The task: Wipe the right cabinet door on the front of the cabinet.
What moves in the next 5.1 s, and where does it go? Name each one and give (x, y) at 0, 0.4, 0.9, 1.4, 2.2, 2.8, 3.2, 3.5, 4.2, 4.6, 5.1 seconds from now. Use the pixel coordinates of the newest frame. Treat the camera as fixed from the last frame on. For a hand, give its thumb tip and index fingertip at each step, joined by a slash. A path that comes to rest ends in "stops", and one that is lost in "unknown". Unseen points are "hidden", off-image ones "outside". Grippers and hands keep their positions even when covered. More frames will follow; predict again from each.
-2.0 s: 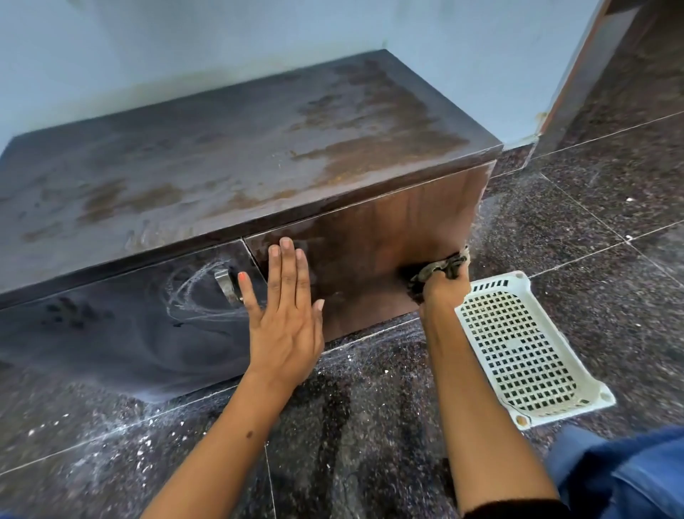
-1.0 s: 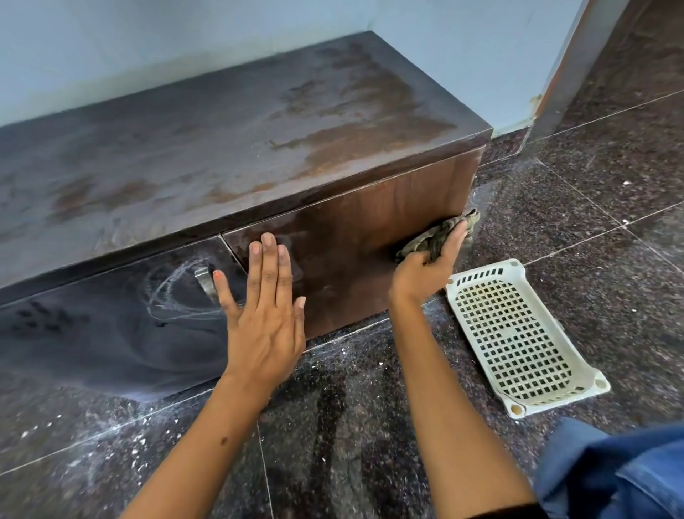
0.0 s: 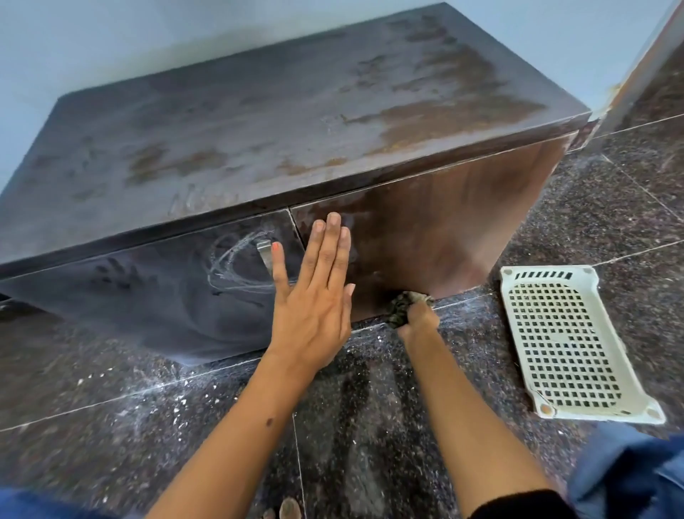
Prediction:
checked olive cleaning cloth: (405, 307) (420, 230) (375, 241) (368, 217) (361, 211) (314, 242) (378, 284) (321, 284) (287, 241) (312, 295) (298, 247)
left hand: (347, 278)/(337, 224) (306, 294)/(292, 239) (306, 293)/(291, 237) (302, 296)/(288, 237) (275, 299)/(254, 241) (264, 301)/(247, 247) (268, 306)/(255, 254) (269, 306)/(255, 254) (249, 315)/(233, 257) (267, 302)/(247, 257) (252, 300)/(247, 253)
right hand: (410, 299)/(411, 299) (400, 256)/(451, 225) (389, 273)/(360, 244) (378, 252)/(353, 224) (358, 258)/(344, 209) (316, 276)/(304, 245) (368, 313)/(388, 271) (313, 308)/(332, 267) (304, 296)/(285, 244) (315, 319)/(323, 278) (290, 294)/(279, 253)

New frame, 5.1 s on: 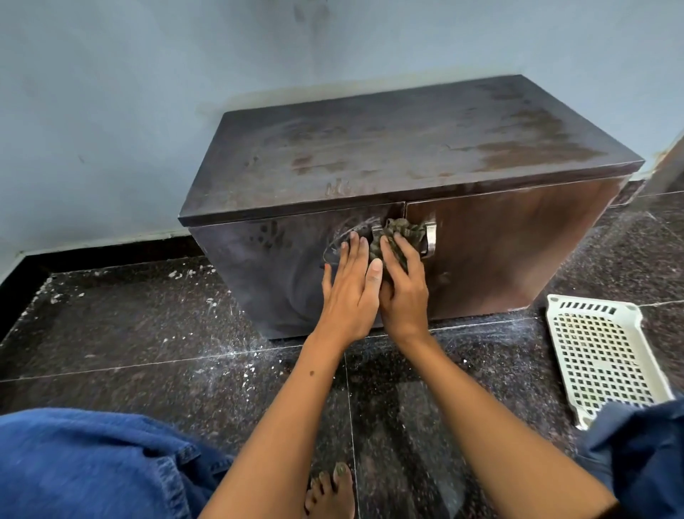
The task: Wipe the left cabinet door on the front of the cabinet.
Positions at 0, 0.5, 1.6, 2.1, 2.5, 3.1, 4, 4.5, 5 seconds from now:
checked olive cleaning cloth: (400, 237) (394, 279) (427, 248) (384, 226) (371, 224) (347, 245) (341, 258) (390, 219) (381, 261)
left hand: (375, 263)/(364, 235) (375, 226)/(378, 251) (317, 218)/(359, 239) (267, 222)/(289, 236) (263, 216)/(288, 231) (253, 208)/(277, 231) (242, 207)/(287, 239) (246, 193)/(269, 222) (249, 201)/(284, 234)
right hand: (386, 273)/(384, 239) (404, 264)/(378, 250) (420, 241)/(430, 229) (388, 235)/(373, 223) (372, 233)/(359, 225) (360, 271)/(347, 240) (342, 279)/(359, 239) (393, 252)/(402, 213) (395, 264)/(396, 237)

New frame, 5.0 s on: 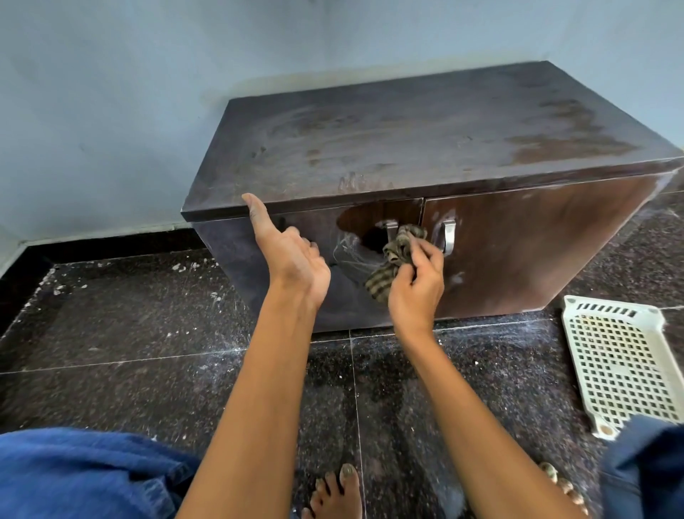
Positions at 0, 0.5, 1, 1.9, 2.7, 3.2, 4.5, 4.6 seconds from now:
checked olive cleaning cloth: (395, 260) (400, 257) (367, 230) (411, 244) (380, 218) (332, 235) (250, 236) (298, 232)
left hand: (257, 196)/(293, 230) (265, 184)/(279, 215) (245, 189)/(287, 219) (227, 194)/(297, 233) (222, 201)/(293, 234) (137, 202)/(167, 221) (119, 198)/(195, 216) (114, 194)/(180, 212)
right hand: (410, 264)/(411, 235) (419, 255)/(415, 232) (369, 253)/(395, 207) (414, 268)/(444, 232) (368, 270)/(372, 218) (323, 268)/(313, 228) (259, 260)/(225, 231) (299, 257)/(269, 224)

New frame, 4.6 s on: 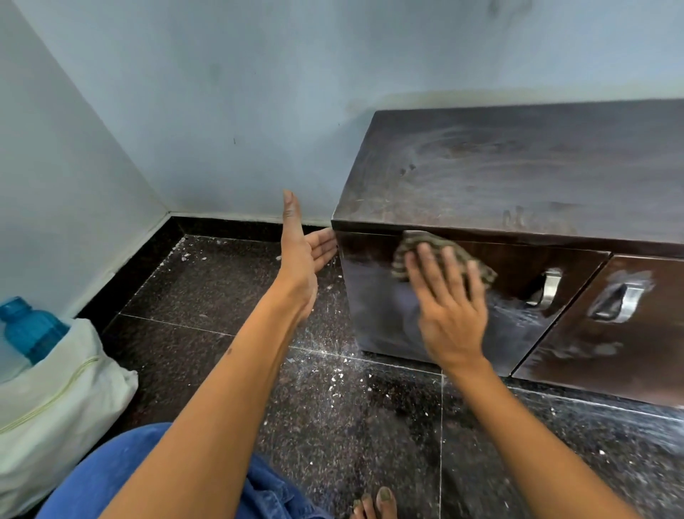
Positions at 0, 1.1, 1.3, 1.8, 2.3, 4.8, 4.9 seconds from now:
checked olive cleaning cloth: (440, 260) (389, 303) (412, 272) (403, 301) (397, 313) (469, 300) (465, 291)
left hand: (286, 196)/(324, 217) (294, 184)/(331, 212) (300, 191)/(328, 208) (309, 199)/(335, 212) (344, 195)/(338, 217) (380, 196)/(372, 212) (419, 204)/(383, 222)
right hand: (432, 285)/(414, 247) (383, 324)/(354, 304) (393, 287)/(373, 263) (402, 314)/(373, 291) (393, 334)/(361, 314) (440, 313)/(503, 302) (437, 302)/(500, 290)

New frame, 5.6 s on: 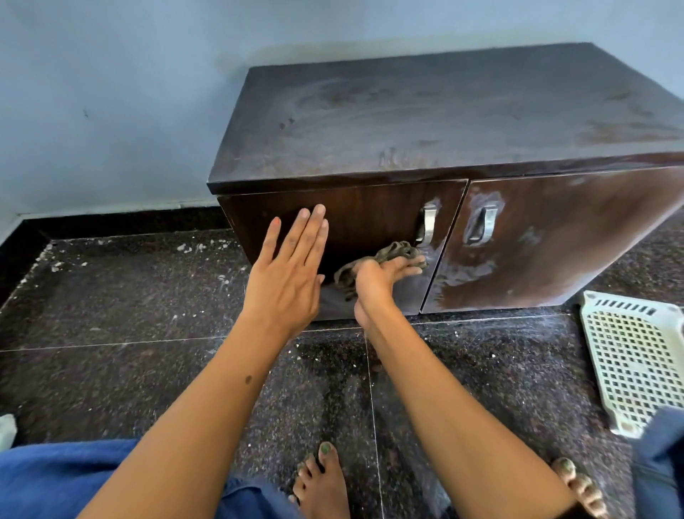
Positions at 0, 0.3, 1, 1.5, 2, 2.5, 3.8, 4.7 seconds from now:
checked olive cleaning cloth: (379, 262) (396, 266) (411, 259) (430, 260) (414, 250) (396, 278) (414, 295) (361, 296)
left hand: (321, 269)/(318, 214) (322, 264)/(319, 210) (326, 264)/(320, 207) (326, 264)/(322, 208) (308, 264)/(305, 206) (284, 257)/(271, 203) (292, 254)/(265, 202) (282, 260)/(261, 208)
right hand: (365, 270)/(416, 255) (386, 269)/(431, 255) (416, 260)/(456, 249) (411, 284)/(438, 237) (418, 255)/(448, 250) (408, 274)/(413, 278) (421, 293)/(417, 292) (372, 302)/(377, 303)

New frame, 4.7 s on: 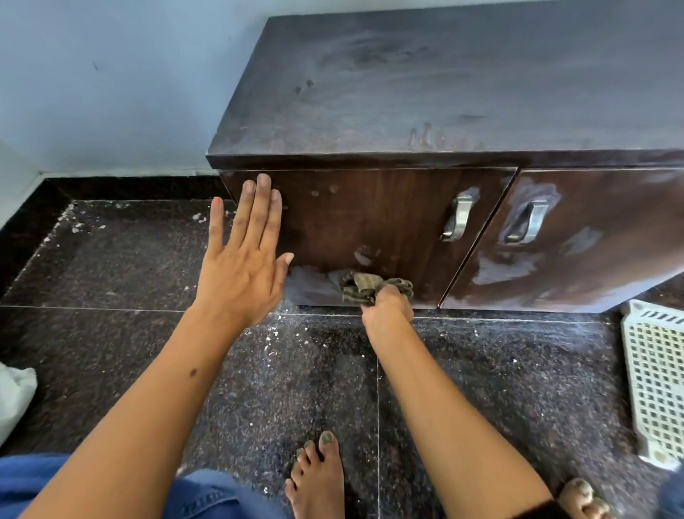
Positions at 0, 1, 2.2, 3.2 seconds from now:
checked olive cleaning cloth: (375, 288) (337, 248) (333, 286) (293, 255)
left hand: (288, 248)/(268, 188) (222, 198)/(251, 200) (206, 200)/(248, 202) (209, 199)/(251, 203)
right hand: (387, 296)/(392, 296) (337, 271)/(318, 243) (328, 308)/(297, 293) (279, 287)/(255, 257)

